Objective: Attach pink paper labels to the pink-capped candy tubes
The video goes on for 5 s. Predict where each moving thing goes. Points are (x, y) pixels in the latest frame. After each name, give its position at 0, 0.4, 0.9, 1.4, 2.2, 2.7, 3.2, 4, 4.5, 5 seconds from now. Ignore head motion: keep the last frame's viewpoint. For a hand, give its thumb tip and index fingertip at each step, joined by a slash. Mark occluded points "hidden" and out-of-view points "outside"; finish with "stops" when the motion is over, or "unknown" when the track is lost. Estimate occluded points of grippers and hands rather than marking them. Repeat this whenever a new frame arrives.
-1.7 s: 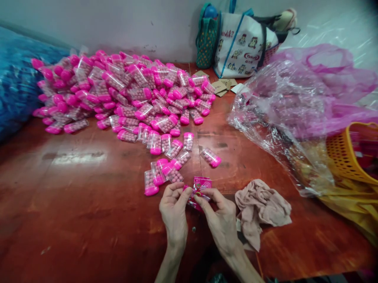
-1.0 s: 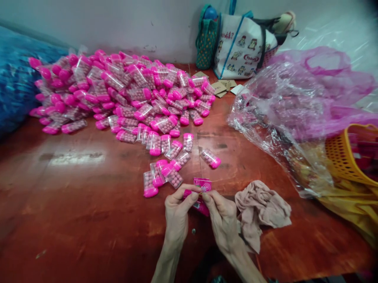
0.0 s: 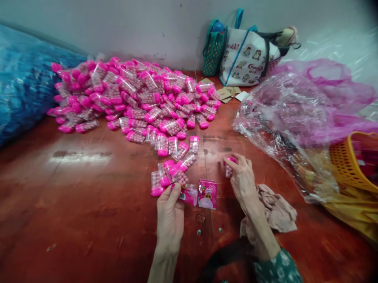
pink printed label sleeve: (187, 195) (189, 195) (191, 196) (189, 193) (192, 193) (194, 192) (195, 193) (198, 195) (207, 202) (195, 204)
pink-capped candy tube: (230, 166) (233, 168) (211, 204) (219, 196) (214, 197) (221, 191) (240, 185) (243, 182) (243, 182) (247, 187)
left hand: (180, 184)/(178, 181) (182, 183)/(180, 181) (185, 185)/(184, 183) (183, 183)/(181, 181) (188, 183)/(187, 182) (188, 183)/(188, 182) (189, 183)/(188, 182) (192, 185)/(192, 185) (204, 197)/(206, 195) (191, 197)/(192, 196)
right hand: (232, 168)/(222, 160) (229, 169)/(237, 157) (208, 207)/(206, 186) (216, 201)/(218, 181) (212, 200)/(213, 181) (218, 193)/(220, 177) (237, 186)/(240, 173) (227, 196)/(225, 186) (222, 203)/(214, 193) (250, 192)/(251, 176)

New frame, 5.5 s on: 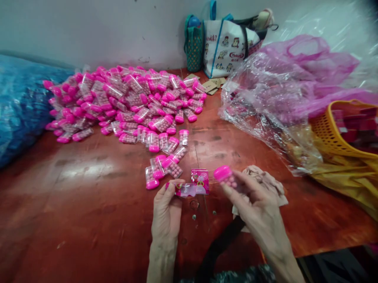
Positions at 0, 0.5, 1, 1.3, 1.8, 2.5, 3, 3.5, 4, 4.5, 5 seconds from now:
pink printed label sleeve: (185, 189) (186, 191) (187, 192) (187, 188) (186, 183) (184, 188) (184, 188) (182, 184) (176, 180) (176, 177) (174, 178)
pink-capped candy tube: (229, 181) (210, 201) (210, 203) (211, 197) (206, 191) (208, 199) (207, 196) (204, 192) (195, 192) (196, 190) (194, 190)
left hand: (174, 184)/(175, 182) (181, 186)/(184, 183) (181, 183)/(184, 181) (181, 181)/(185, 179) (182, 178)/(185, 176) (180, 183)/(181, 177) (181, 185)/(184, 176) (182, 182)/(184, 175) (174, 179)/(172, 174) (181, 181)/(167, 168) (182, 181)/(170, 167)
right hand: (228, 186)/(228, 172) (210, 206)/(205, 191) (210, 208)/(201, 193) (210, 201)/(202, 185) (209, 194)/(197, 180) (205, 202)/(201, 188) (208, 195)/(202, 186) (204, 192)/(200, 183) (196, 195)/(193, 187) (197, 193)/(194, 180) (194, 193)/(192, 181)

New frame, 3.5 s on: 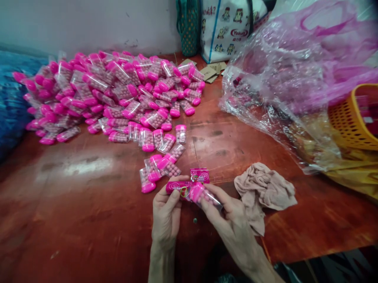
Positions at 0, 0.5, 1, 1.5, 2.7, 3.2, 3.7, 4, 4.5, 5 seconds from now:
pink printed label sleeve: (180, 190) (173, 185) (173, 182) (171, 182) (172, 204) (176, 194) (161, 191) (167, 193) (186, 197) (194, 211)
pink-capped candy tube: (205, 197) (195, 198) (196, 195) (193, 194) (199, 221) (200, 212) (208, 214) (210, 213) hidden hidden
left hand: (179, 187)/(181, 179) (170, 184)/(168, 178) (179, 187)/(163, 171) (180, 186)/(165, 169) (181, 215)/(186, 201) (192, 204)/(193, 193) (170, 193)/(174, 191) (176, 195)/(178, 196) (196, 205)/(196, 201) (183, 207)/(175, 200)
right hand: (205, 199)/(201, 188) (195, 204)/(192, 193) (197, 201)/(194, 184) (193, 199)/(191, 185) (196, 231)/(191, 225) (196, 218)/(193, 217) (217, 231)/(203, 223) (217, 214)/(220, 206) (200, 199)/(198, 205) (204, 201)/(204, 214)

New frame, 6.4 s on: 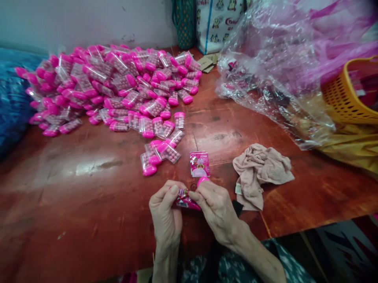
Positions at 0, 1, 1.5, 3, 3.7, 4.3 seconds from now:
pink printed label sleeve: (187, 200) (175, 190) (180, 191) (183, 176) (189, 174) (201, 181)
pink-capped candy tube: (206, 186) (205, 197) (203, 198) (200, 192) (200, 188) (204, 190)
left hand: (178, 187)/(181, 193) (167, 186)/(170, 183) (173, 184)/(173, 181) (187, 184)/(195, 177) (196, 183)/(203, 182) (203, 186)/(209, 195)
right hand: (194, 191)/(200, 209) (209, 206)/(208, 194) (209, 204)/(207, 196) (205, 205)/(205, 193) (203, 200)/(204, 188) (195, 200)/(201, 182)

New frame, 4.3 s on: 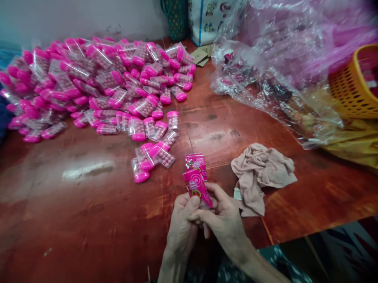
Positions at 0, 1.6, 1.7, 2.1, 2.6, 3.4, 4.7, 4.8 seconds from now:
pink printed label sleeve: (196, 164) (196, 164) (196, 164) (195, 162) (193, 164) (189, 179) (160, 196) (163, 199)
left hand: (199, 196)/(206, 204) (250, 174)/(254, 172) (249, 173)/(250, 170) (209, 173)/(211, 172) (189, 176)/(188, 174) (186, 177)/(188, 181) (145, 195)/(138, 196) (145, 197)/(138, 202)

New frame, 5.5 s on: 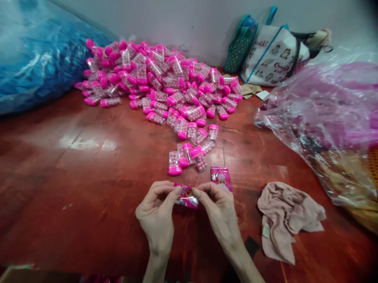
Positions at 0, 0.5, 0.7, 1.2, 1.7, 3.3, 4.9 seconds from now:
pink printed label sleeve: (187, 197) (173, 192) (170, 189) (168, 186) (172, 190) (180, 174) hidden
pink-capped candy tube: (200, 161) (202, 162) (202, 163) (196, 190) (197, 197) (196, 200) hidden
left hand: (179, 187)/(174, 189) (170, 183)/(169, 182) (163, 180)/(163, 180) (163, 179)/(165, 177) (172, 180)/(173, 176) (192, 184)/(198, 183) unknown
right hand: (196, 189)/(195, 196) (199, 168)/(200, 163) (200, 167)/(202, 161) (202, 200)/(203, 189) (205, 204)/(203, 191) (202, 210)/(195, 206) (231, 185)/(231, 191)

